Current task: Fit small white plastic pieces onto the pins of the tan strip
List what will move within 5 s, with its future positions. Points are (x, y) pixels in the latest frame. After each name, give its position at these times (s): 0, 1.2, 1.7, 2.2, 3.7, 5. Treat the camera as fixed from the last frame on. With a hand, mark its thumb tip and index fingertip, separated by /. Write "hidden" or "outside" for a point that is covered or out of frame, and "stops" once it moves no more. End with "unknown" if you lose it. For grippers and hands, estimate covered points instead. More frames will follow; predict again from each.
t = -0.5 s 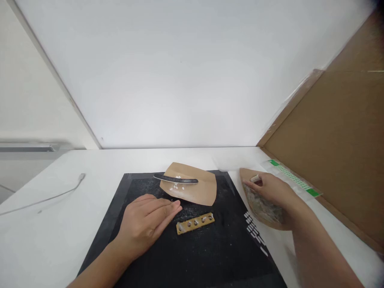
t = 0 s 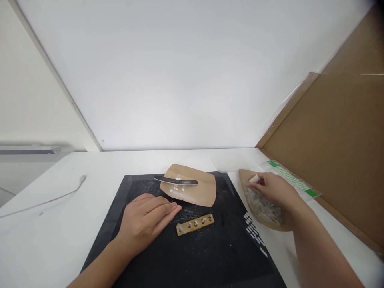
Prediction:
right hand: (248, 183)/(258, 186) (252, 173)/(266, 182) (252, 171)/(263, 180) (252, 173)/(259, 181) (246, 180)/(253, 185) (249, 170)/(258, 178)

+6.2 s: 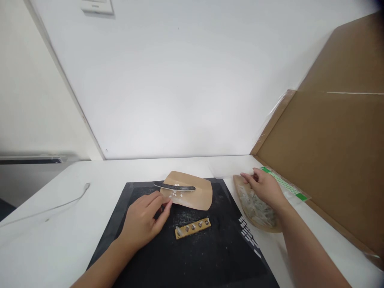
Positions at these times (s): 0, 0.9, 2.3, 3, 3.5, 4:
small translucent white plastic nail tip: (241, 174) (233, 177) (226, 181) (220, 185) (218, 188) (215, 190)
left hand: (167, 203)/(170, 203) (157, 193)/(155, 205) (159, 194)/(167, 183) (159, 195)/(167, 185) (163, 201)/(170, 198) (167, 205)/(172, 206)
right hand: (241, 173)/(252, 181) (234, 176)/(243, 184) (228, 180)/(238, 187) (223, 183)/(234, 191) (220, 185)/(229, 192) (218, 189)/(224, 194)

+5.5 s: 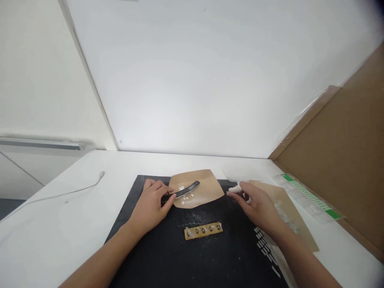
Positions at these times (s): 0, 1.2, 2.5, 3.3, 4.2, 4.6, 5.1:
curved black nail file: (181, 192) (186, 189) (185, 197) (180, 192) (184, 195) (186, 195) (177, 199)
small translucent white plastic nail tip: (227, 192) (223, 194) (193, 195) (190, 187) (195, 188) (197, 188) (189, 195)
left hand: (174, 194)/(174, 192) (175, 194)/(177, 194) (185, 201)/(187, 192) (181, 195)/(182, 191) (183, 200)/(187, 192) (187, 208)/(191, 189) (184, 198)/(187, 192)
right hand: (229, 192)/(240, 200) (227, 194)/(238, 202) (197, 194)/(203, 203) (194, 187)/(197, 195) (199, 189)/(201, 194) (201, 188)/(203, 195) (194, 195)/(196, 204)

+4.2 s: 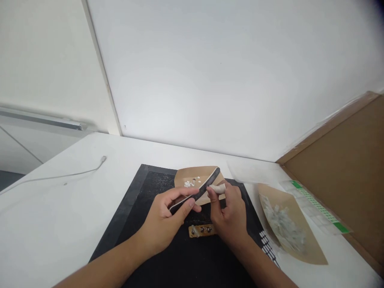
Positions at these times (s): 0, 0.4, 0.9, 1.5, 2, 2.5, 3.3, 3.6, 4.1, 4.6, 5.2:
curved black nail file: (197, 194) (201, 195) (188, 197) (182, 194) (182, 211) (188, 217) (187, 211) (186, 201) (184, 202) (183, 201) (180, 203)
brown paper tray with a few white bits: (199, 183) (199, 183) (199, 183) (199, 183) (200, 184) (202, 186) (205, 202) stops
small translucent white plastic nail tip: (207, 187) (209, 187) (200, 194) (203, 188) (218, 184) (218, 184) (215, 186) (205, 197) (200, 199) (199, 196) (196, 198)
left hand: (195, 199)/(199, 190) (201, 210)/(205, 188) (196, 197)/(198, 190) (191, 192)/(191, 186) (189, 208)/(201, 208) (188, 214)/(200, 212) (194, 213)/(204, 208) (195, 198)/(198, 194) (194, 198)/(197, 195) (191, 196)/(195, 194) (190, 197)/(195, 194)
right hand: (211, 189)/(213, 194) (214, 188)/(216, 195) (205, 194)/(207, 205) (206, 189)/(211, 201) (221, 185)/(225, 193) (221, 184)/(225, 192) (219, 186)/(223, 196) (210, 196)/(217, 209) (206, 196)/(210, 209) (204, 195)/(208, 207) (203, 192)/(210, 206)

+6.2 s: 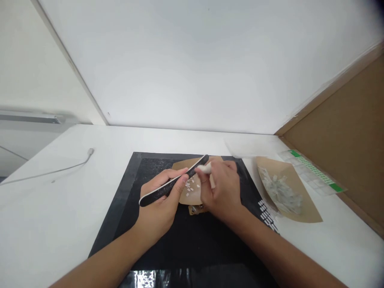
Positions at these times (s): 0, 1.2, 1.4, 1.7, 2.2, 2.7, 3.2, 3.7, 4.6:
curved black nail file: (175, 182) (174, 183) (176, 188) (177, 190) (179, 190) (179, 188) (175, 183) (173, 174) (176, 179)
brown paper tray with a few white bits: (197, 181) (197, 181) (197, 181) (197, 181) (197, 181) (197, 181) (197, 181) (198, 181) (199, 165)
small translucent white plastic nail tip: (196, 168) (204, 175) (201, 177) (202, 172) (200, 175) (206, 166) (203, 169) (206, 167) (202, 171)
left hand: (185, 177)/(187, 172) (186, 180)/(194, 178) (189, 187)/(197, 178) (187, 186)/(195, 171) (189, 186)/(196, 172) (188, 183)/(196, 170) (183, 178)/(186, 166) (180, 173)/(182, 164) (177, 178)/(188, 172)
right hand: (199, 170)/(206, 182) (205, 175)/(206, 180) (203, 177)/(205, 179) (204, 174)/(206, 178) (205, 173)/(207, 181) (208, 169)/(211, 176) (205, 169)/(210, 176) (208, 168)/(216, 177) (204, 171)/(216, 181)

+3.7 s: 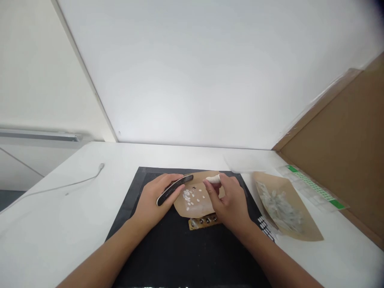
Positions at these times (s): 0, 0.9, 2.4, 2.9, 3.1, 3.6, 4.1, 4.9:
curved black nail file: (174, 187) (177, 192) (184, 194) (185, 191) (186, 191) (185, 192) (185, 192) (185, 187)
brown paper tray with a few white bits: (197, 194) (198, 179) stops
small translucent white plastic nail tip: (204, 181) (201, 185) (198, 203) (201, 207) (201, 208) (200, 210) (199, 210) (201, 213)
left hand: (181, 187)/(183, 178) (178, 192)/(188, 186) (192, 202)/(200, 201) (197, 206)/(201, 202) (199, 207)/(204, 205) (199, 207)/(200, 204) (198, 207)/(195, 204) (193, 214)/(202, 213)
right hand: (206, 182)/(213, 191) (203, 185)/(214, 195) (205, 200)/(220, 212) (211, 205)/(222, 220) (210, 205)/(219, 220) (199, 227)/(207, 207) (203, 217)/(201, 208) (208, 221)/(206, 215)

